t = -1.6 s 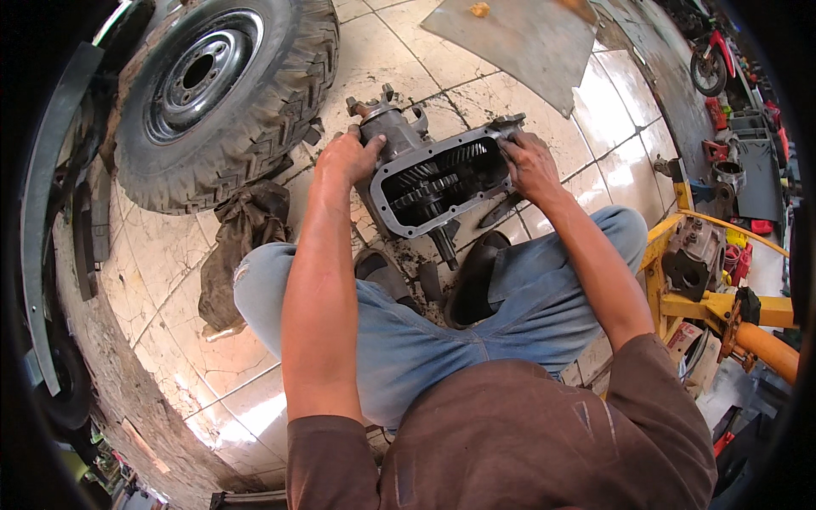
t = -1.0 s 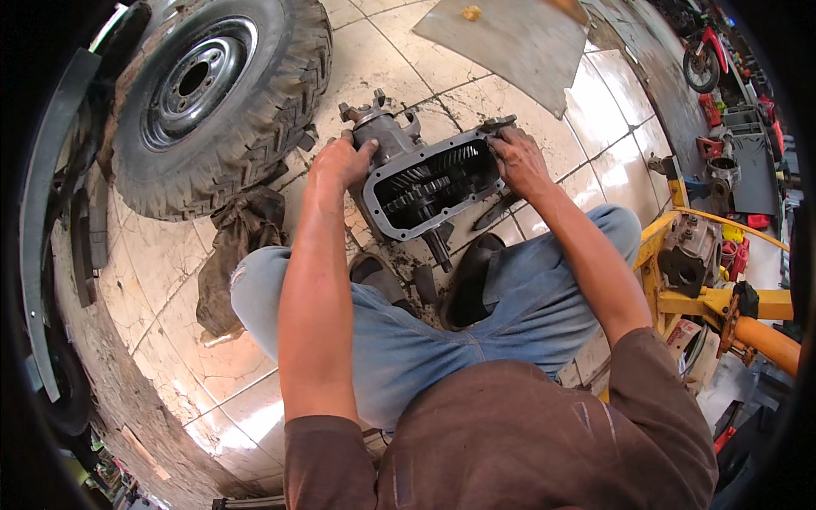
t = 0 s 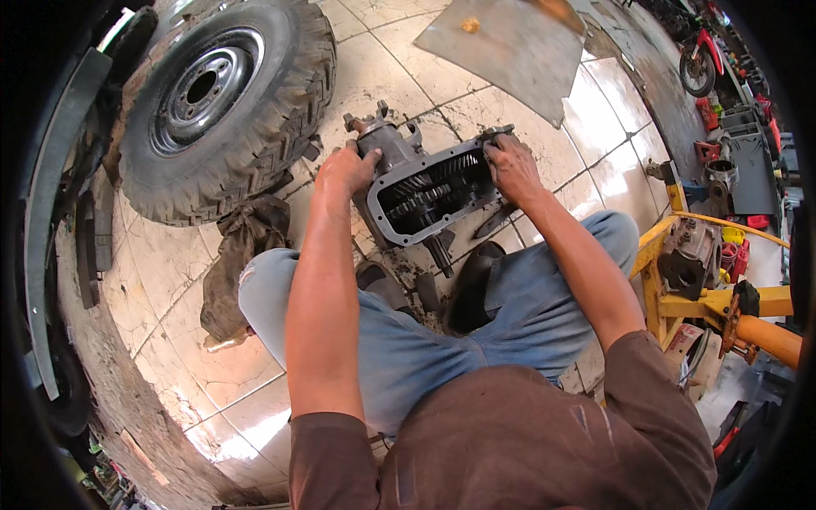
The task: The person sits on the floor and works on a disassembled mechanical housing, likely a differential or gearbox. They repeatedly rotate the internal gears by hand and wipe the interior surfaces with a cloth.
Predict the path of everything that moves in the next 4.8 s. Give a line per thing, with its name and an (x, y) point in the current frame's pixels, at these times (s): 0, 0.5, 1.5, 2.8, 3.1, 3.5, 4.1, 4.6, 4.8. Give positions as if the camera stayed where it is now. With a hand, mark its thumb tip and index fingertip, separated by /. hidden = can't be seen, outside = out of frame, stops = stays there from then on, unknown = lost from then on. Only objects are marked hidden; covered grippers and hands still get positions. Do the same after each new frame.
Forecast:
right hand: (493, 160)/(487, 149) (494, 168)/(489, 154) (490, 160)/(482, 146) (474, 165)/(456, 149) (467, 169)/(451, 151) (479, 165)/(470, 146) (465, 169)/(453, 150) (476, 165)/(467, 145) (449, 173)/(437, 155)

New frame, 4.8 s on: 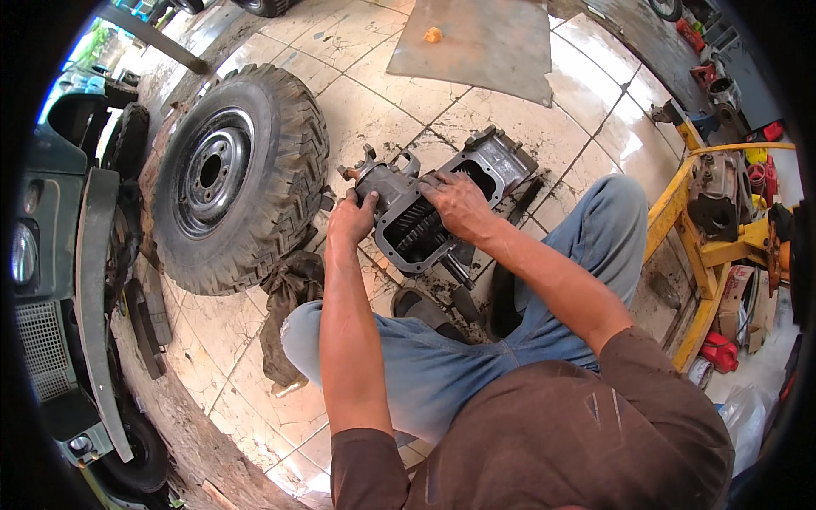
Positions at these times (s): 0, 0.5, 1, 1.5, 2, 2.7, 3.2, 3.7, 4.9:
right hand: (447, 191)/(432, 177) (474, 181)/(457, 166) (502, 193)/(489, 174) (506, 185)/(485, 166) (516, 201)/(498, 183) (512, 203)/(496, 183) (498, 195)/(483, 174) (472, 248)/(456, 226) (495, 204)/(490, 181)

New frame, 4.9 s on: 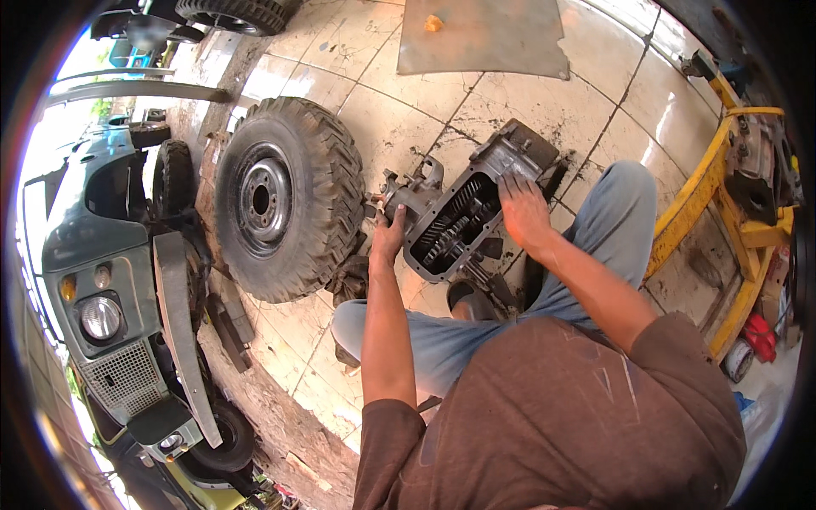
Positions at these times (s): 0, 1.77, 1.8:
right hand: (510, 205)/(504, 182) (508, 185)/(496, 170) (509, 186)/(496, 170)

